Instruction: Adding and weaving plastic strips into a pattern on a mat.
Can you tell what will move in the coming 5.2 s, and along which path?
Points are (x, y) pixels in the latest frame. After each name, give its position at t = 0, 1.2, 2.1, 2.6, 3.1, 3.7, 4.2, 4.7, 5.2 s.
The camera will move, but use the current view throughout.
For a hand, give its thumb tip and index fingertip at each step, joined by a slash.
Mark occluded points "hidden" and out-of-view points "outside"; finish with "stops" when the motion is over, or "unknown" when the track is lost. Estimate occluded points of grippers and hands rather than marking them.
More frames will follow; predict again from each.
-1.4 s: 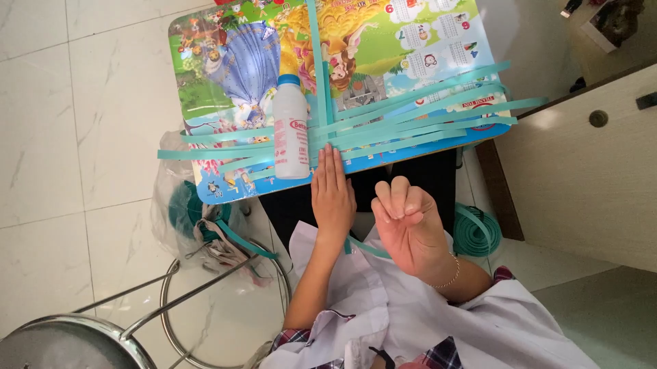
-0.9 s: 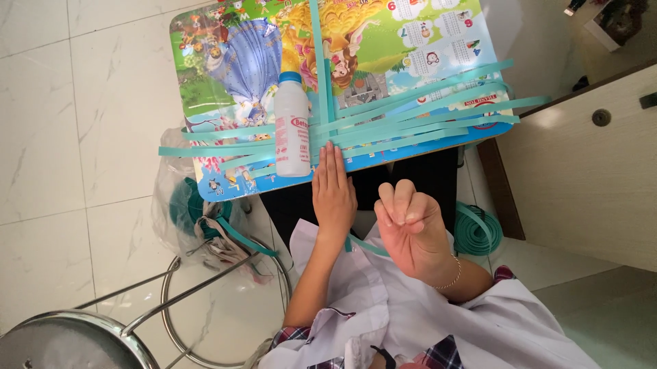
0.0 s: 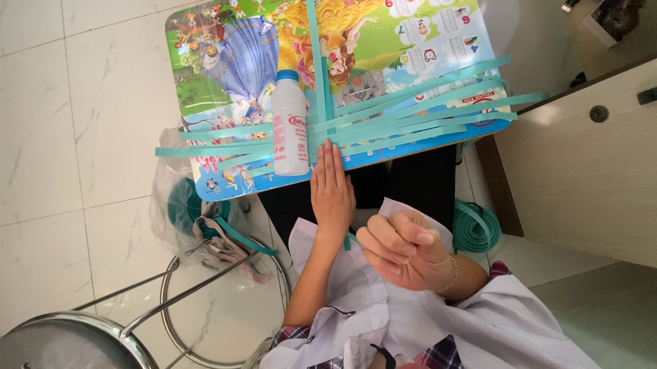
long light turquoise plastic strip: (320, 103) (320, 103) (320, 103) (320, 103) (320, 103) (320, 103) (320, 103) (320, 103) (369, 198)
left hand: (345, 174)/(335, 147) (344, 176)/(336, 148) (344, 176)/(334, 149) (346, 177)/(332, 149) (336, 209)/(319, 202) (318, 219)/(316, 210) (254, 242)/(227, 235) (208, 259)/(191, 249) (284, 249)/(278, 231)
right hand: (435, 234)/(423, 243) (428, 247)/(424, 250) (426, 246)/(421, 251) (333, 154)/(330, 145) (352, 174)/(349, 165) (371, 202)/(366, 194) (451, 194)/(459, 194) (466, 215)/(480, 219) (497, 190)/(503, 179)

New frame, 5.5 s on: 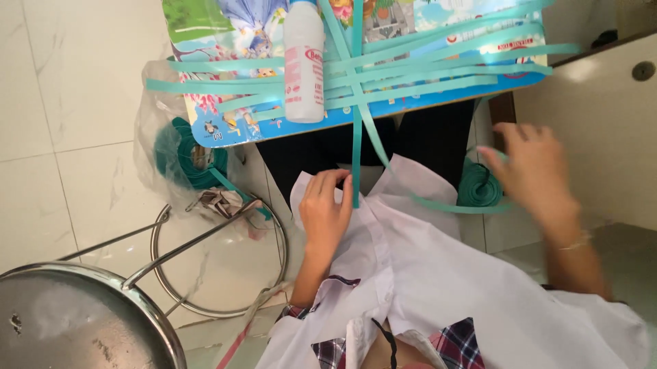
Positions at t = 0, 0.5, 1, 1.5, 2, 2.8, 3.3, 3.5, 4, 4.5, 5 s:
long light turquoise plastic strip: (376, 141) (371, 114) (374, 116) (369, 117) (372, 144) stops
dark teal plastic strip: (357, 103) (353, 78) (357, 81) (355, 77) (359, 169) stops
light turquoise plastic strip: (472, 59) (472, 59) (472, 59) (472, 59) (472, 59) (468, 59) (469, 57) (475, 52) (485, 55) (478, 47) (479, 41)
left hand: (346, 177)/(348, 177) (358, 124)/(345, 115) (354, 119)/(348, 98) (352, 109)/(346, 89) (373, 83)/(357, 48) (378, 84)/(369, 47) stops
right hand: (481, 150)/(498, 129) (370, 127)/(384, 130) (370, 123)/(360, 123) (372, 124)/(362, 135) (361, 117)/(356, 142) (570, 27)/(569, 31) (551, 50)/(542, 34) (550, 31)/(555, 30) (577, 32)/(597, 32) (556, 48)/(547, 46) (552, 34)/(561, 43)

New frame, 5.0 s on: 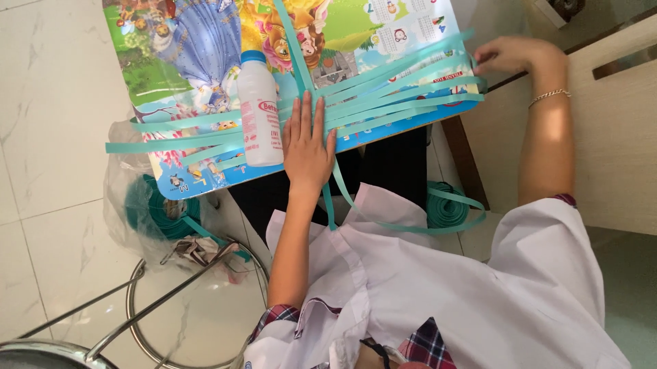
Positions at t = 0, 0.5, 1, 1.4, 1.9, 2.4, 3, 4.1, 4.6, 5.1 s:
light turquoise plastic strip: (421, 77) (446, 76) (471, 75) (489, 74) (487, 69) (483, 60) (436, 54) (443, 58) (448, 98) (423, 69)
left hand: (335, 129)/(321, 98) (334, 129)/(321, 99) (333, 127)/(320, 98) (334, 126)/(320, 98) (332, 127)/(320, 98) (334, 128)/(323, 98) (334, 127)/(318, 101) (334, 127)/(320, 99) (334, 128)/(309, 103) (332, 129)/(307, 104)

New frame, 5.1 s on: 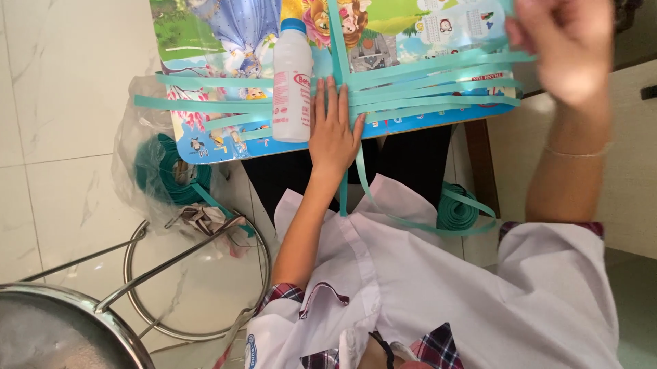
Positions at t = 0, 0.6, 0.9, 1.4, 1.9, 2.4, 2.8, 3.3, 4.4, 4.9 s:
light turquoise plastic strip: (483, 60) (524, 77) (516, 78) (509, 90) (513, 81) (513, 67) (513, 75) (510, 67) (509, 25) (505, 18)
right hand: outside/(528, 26) (411, 60)/(409, 62) (367, 82)/(372, 85) (373, 81)/(374, 88) (356, 76)/(359, 79) (357, 76)/(351, 75) (358, 69)/(358, 65) (351, 71)/(348, 71) (335, 65)/(329, 70) (341, 63)/(321, 61)

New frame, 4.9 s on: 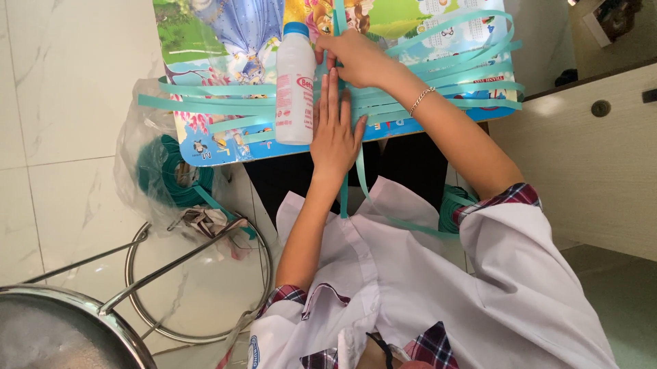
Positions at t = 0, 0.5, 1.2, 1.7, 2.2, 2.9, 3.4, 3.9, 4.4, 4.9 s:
light turquoise plastic strip: (505, 21) (490, 48) (442, 10) (391, 9) (390, 59) (373, 79) (374, 78) (401, 26) (410, 73) (360, 80)
left hand: (366, 113)/(345, 93) (365, 114)/(344, 89) (365, 114)/(345, 87) (365, 113)/(347, 86) (366, 113)/(348, 89) (367, 114)/(349, 93) (366, 114)/(348, 93) (366, 113)/(351, 80) (366, 111)/(344, 77) (370, 114)/(343, 77)
right hand: (342, 65)/(323, 63) (329, 60)/(322, 67) (307, 62)/(305, 72) (421, 21)/(409, 9) (437, 33)/(422, 37) (394, 72)/(383, 72) (394, 74)/(385, 77) outside (515, 38)/(522, 14) (380, 88)/(367, 84)

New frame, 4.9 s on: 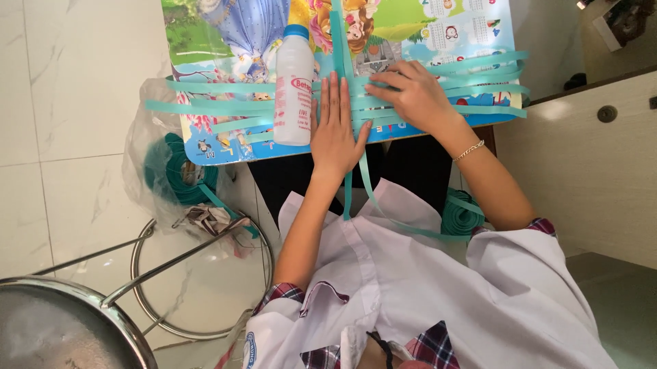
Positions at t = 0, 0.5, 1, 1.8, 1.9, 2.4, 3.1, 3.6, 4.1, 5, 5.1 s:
white plastic bottle with blue cap: (294, 87) (294, 87) (294, 87) (294, 87) (294, 87) (294, 87) (294, 87) (294, 87) (294, 87) (242, 16) (209, 2)
long light turquoise plastic strip: (364, 171) (364, 171) (364, 171) (364, 171) (364, 171) (388, 165) (386, 162) (367, 161) (358, 152) (361, 176) (361, 176)
dark teal plastic strip: (348, 194) (348, 194) (348, 194) (347, 176) (347, 177) (343, 152) (341, 111) (347, 114) (345, 113) (334, 87) (334, 87)
left hand: (371, 118)/(344, 81) (372, 123)/(352, 95) (371, 139)/(343, 108) (343, 96)/(334, 67) (342, 93)/(330, 64) (342, 86)/(328, 53) (338, 155)/(328, 160) (349, 152)/(351, 163) (340, 150)/(339, 163) (260, 41)/outside (235, 14)/outside
right hand: (381, 92)/(368, 88) (380, 103)/(366, 83) (380, 104)/(366, 82) (355, 107)/(343, 80) (356, 106)/(344, 81) (361, 94)/(356, 74) (401, 126)/(403, 127) (367, 160)/(360, 177) (360, 162)/(372, 183) (326, 135)/(320, 97) (326, 135)/(320, 97)

